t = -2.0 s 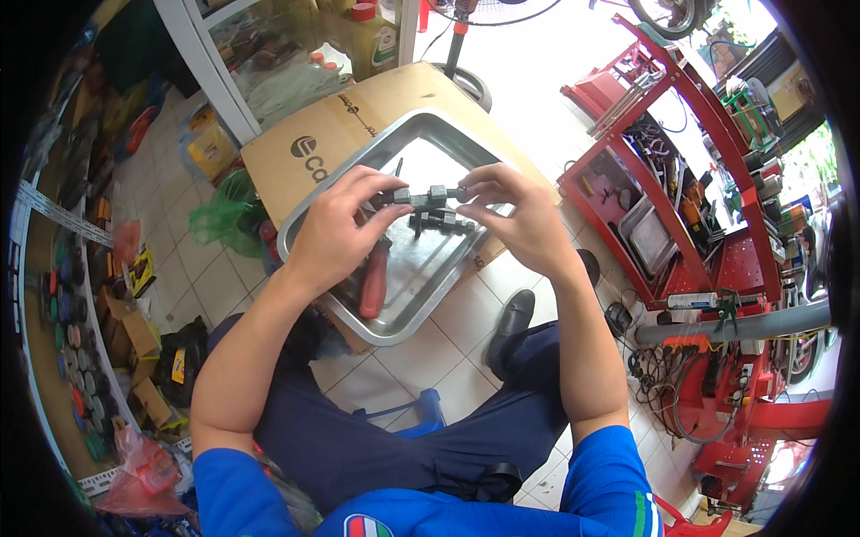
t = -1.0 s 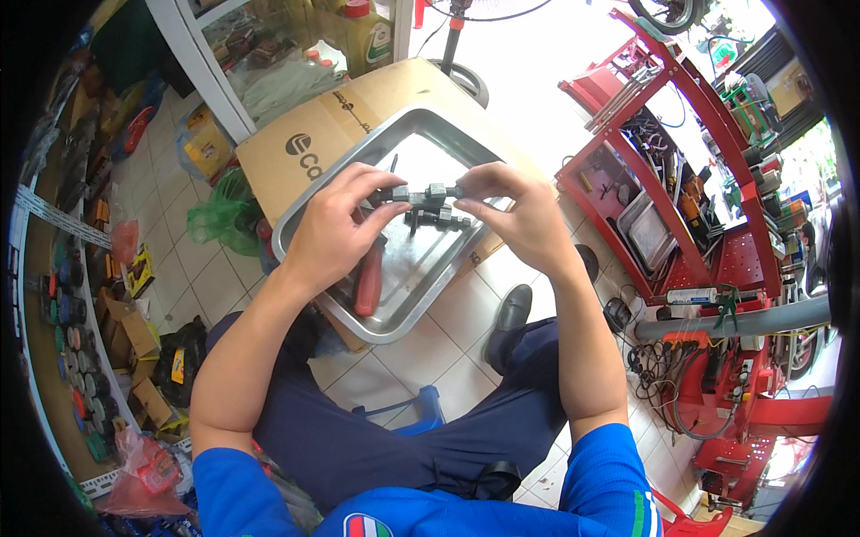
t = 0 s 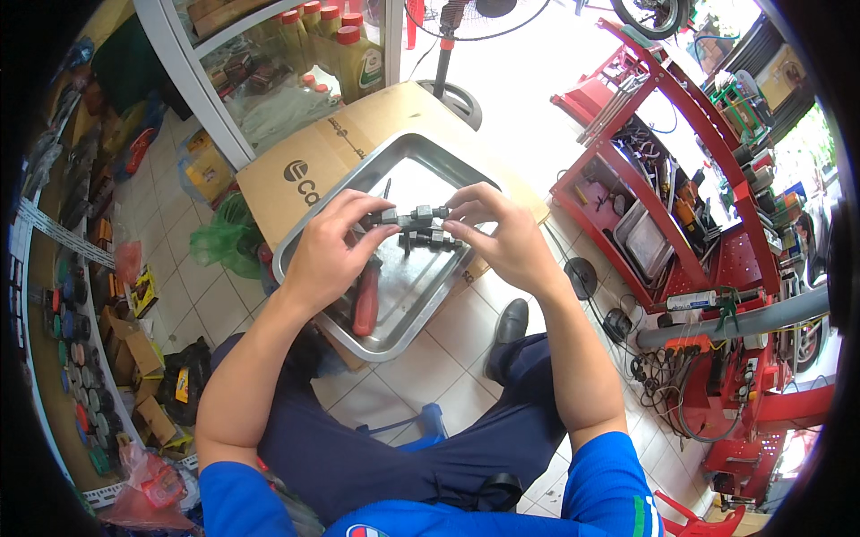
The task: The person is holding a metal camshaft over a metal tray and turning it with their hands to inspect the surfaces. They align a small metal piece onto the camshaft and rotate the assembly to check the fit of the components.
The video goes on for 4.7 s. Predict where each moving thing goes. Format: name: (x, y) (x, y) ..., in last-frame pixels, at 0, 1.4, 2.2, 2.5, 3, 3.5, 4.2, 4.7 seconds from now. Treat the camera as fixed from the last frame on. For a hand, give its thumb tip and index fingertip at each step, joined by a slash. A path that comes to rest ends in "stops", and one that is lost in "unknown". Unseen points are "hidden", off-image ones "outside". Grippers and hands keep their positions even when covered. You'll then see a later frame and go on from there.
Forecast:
left hand: (390, 234)/(389, 210) (390, 239)/(391, 215) (390, 239)/(391, 215) (392, 240)/(392, 216) (390, 239)/(389, 213) (381, 237)/(379, 212) (370, 222)/(369, 214) (367, 223)/(369, 207)
right hand: (448, 228)/(453, 206) (444, 231)/(448, 211) (440, 229)/(445, 208) (443, 227)/(445, 209) (434, 232)/(440, 209) (436, 237)/(441, 213) (431, 233)/(436, 211) (427, 237)/(435, 214)

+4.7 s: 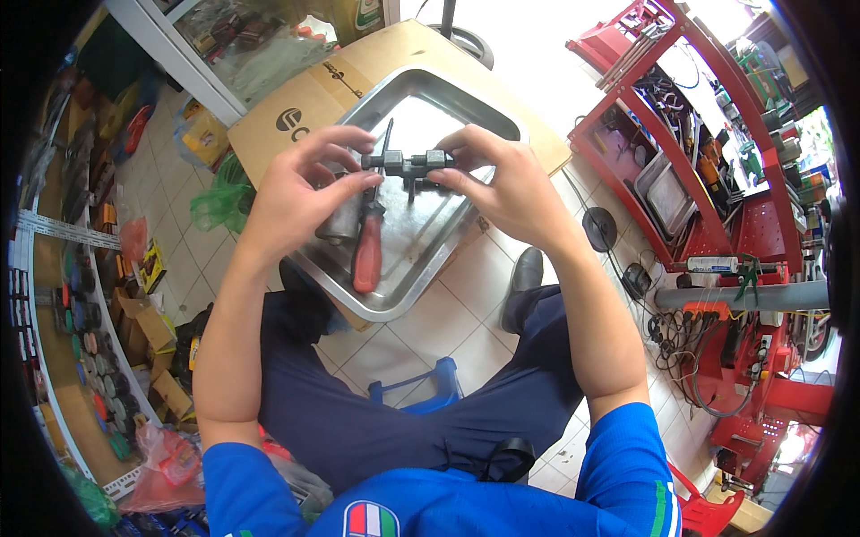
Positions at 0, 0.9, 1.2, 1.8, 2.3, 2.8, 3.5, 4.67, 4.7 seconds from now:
metal camshaft: (411, 161) (422, 158) (421, 159) (416, 165) (418, 165) (422, 162) (438, 155) (421, 163) (420, 163)
left hand: (365, 166)/(368, 149) (381, 164)/(378, 153) (378, 158)/(381, 158) (375, 161)/(375, 175) (380, 169)/(381, 161) (385, 160)/(381, 167) (406, 166)/(399, 161) (383, 167)/(383, 174) (382, 169)/(383, 174)
right hand: (434, 178)/(443, 153) (443, 174)/(450, 152) (443, 175)/(450, 152) (440, 180)/(446, 155) (442, 177)/(448, 153) (449, 174)/(456, 148) (465, 167)/(467, 144) (444, 177)/(447, 152) (444, 177)/(447, 151)

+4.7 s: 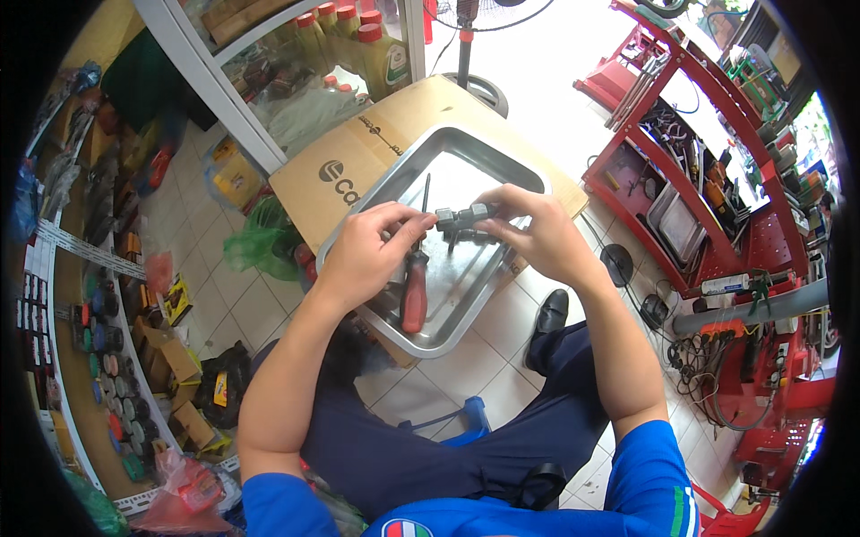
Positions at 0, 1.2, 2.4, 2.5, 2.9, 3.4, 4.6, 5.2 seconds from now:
left hand: (427, 221)/(426, 226) (429, 220)/(423, 219) (433, 228)/(429, 211) (435, 231)/(431, 209) (431, 231)/(429, 209) (430, 224)/(426, 203) stops

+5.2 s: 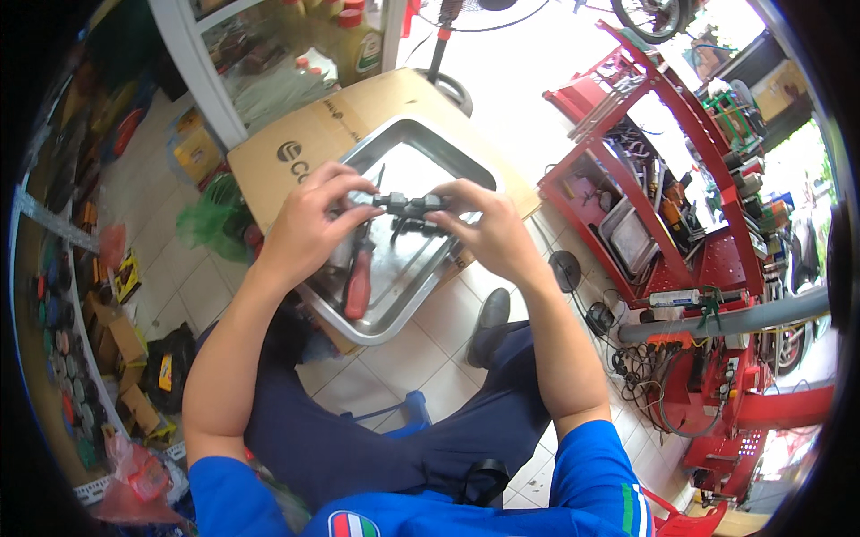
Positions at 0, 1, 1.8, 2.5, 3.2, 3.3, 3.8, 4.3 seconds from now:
left hand: (373, 217)/(372, 191) (368, 215)/(365, 194) (363, 209)/(360, 186) (365, 199)/(364, 194) (368, 200)/(361, 195) (366, 198)/(359, 195) (369, 210)/(364, 191) (370, 213)/(364, 200)

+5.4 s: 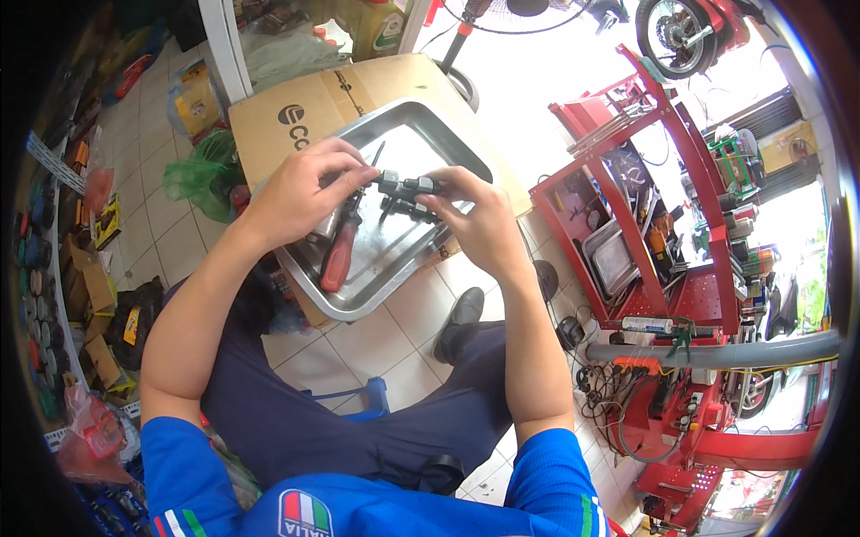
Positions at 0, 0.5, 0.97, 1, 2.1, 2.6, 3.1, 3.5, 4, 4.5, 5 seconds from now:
left hand: (366, 176)/(364, 177) (366, 188)/(364, 173) (364, 191)/(364, 173) (364, 191)/(363, 172) (365, 196)/(365, 174) (364, 193)/(367, 174) stops
right hand: (423, 201)/(432, 177) (421, 201)/(430, 177) (421, 204)/(426, 180) (421, 204)/(426, 180) (434, 185)/(435, 176) (438, 188)/(438, 180) (432, 188)/(434, 186) (440, 185)/(440, 173) (437, 183)/(436, 176) (432, 183)/(434, 187) (434, 176)/(430, 190)

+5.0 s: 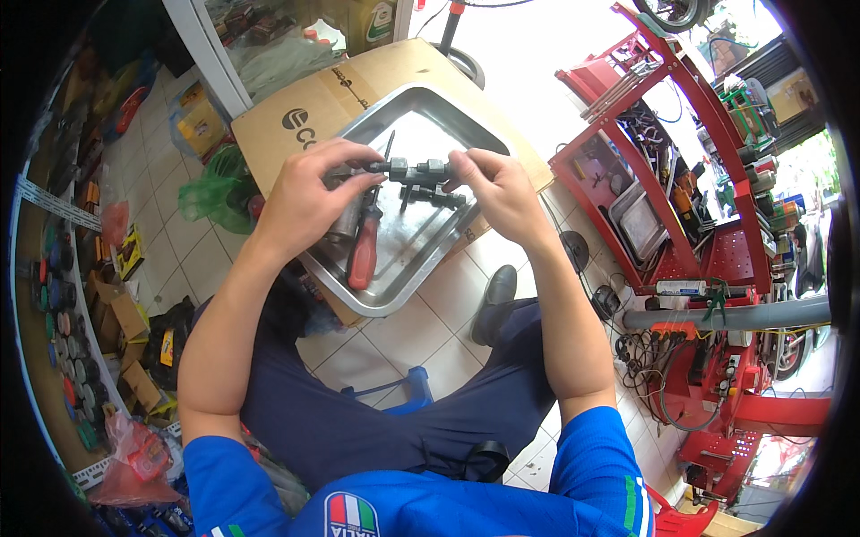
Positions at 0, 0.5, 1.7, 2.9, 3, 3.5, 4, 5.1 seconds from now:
right hand: (449, 159)/(448, 174) (458, 151)/(451, 165) (458, 143)/(451, 162) (446, 158)/(451, 168) (443, 162)/(449, 174) (454, 145)/(449, 172) (455, 149)/(455, 164) (450, 162)/(450, 160)

